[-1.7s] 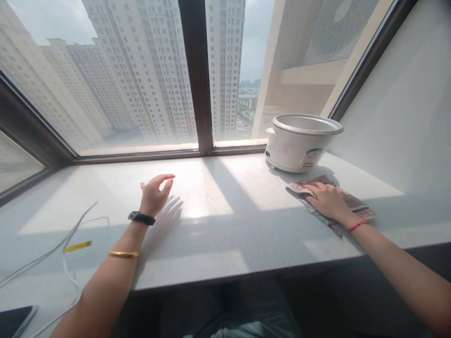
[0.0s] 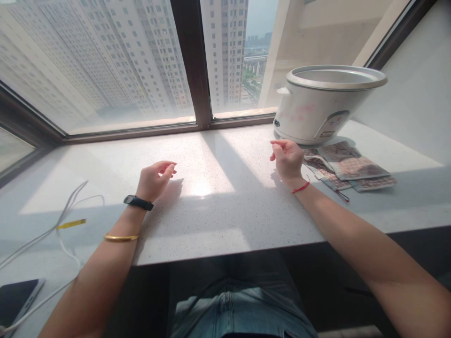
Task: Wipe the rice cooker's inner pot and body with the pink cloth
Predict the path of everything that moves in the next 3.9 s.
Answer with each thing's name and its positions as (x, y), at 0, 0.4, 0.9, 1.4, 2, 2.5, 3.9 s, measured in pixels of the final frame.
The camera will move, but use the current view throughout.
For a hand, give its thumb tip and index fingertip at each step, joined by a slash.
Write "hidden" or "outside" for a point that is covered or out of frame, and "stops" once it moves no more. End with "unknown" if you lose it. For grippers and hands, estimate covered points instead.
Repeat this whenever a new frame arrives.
left hand: (173, 167)/(176, 167) (175, 167)/(178, 168) (179, 172)/(181, 173) stops
right hand: (275, 145)/(270, 144) (274, 146)/(269, 145) (271, 148)/(266, 147) (267, 150)/(263, 150) (264, 153)/(260, 152) (264, 153)/(259, 153) (260, 156)/(256, 156)

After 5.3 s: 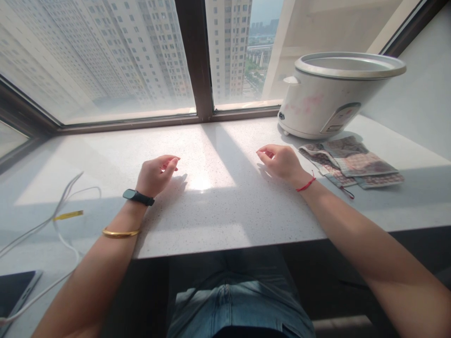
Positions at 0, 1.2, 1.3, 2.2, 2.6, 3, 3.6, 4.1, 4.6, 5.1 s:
right hand: (260, 154)/(257, 156) (262, 157)/(259, 149) (264, 158)/(260, 152) (268, 155)/(266, 155) (269, 156)/(270, 160) (268, 155)/(270, 160) stops

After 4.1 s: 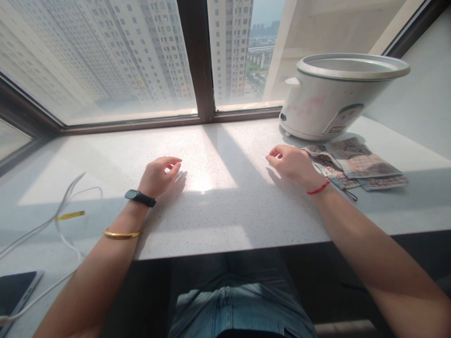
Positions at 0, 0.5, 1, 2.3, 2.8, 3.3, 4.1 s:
left hand: (179, 165)/(181, 163) (179, 165)/(181, 163) (179, 164)/(181, 163) (178, 164)/(178, 153) (178, 164)/(179, 156) stops
right hand: (269, 156)/(271, 160) (268, 157)/(269, 161) (268, 159)/(269, 162) (268, 156)/(267, 151) stops

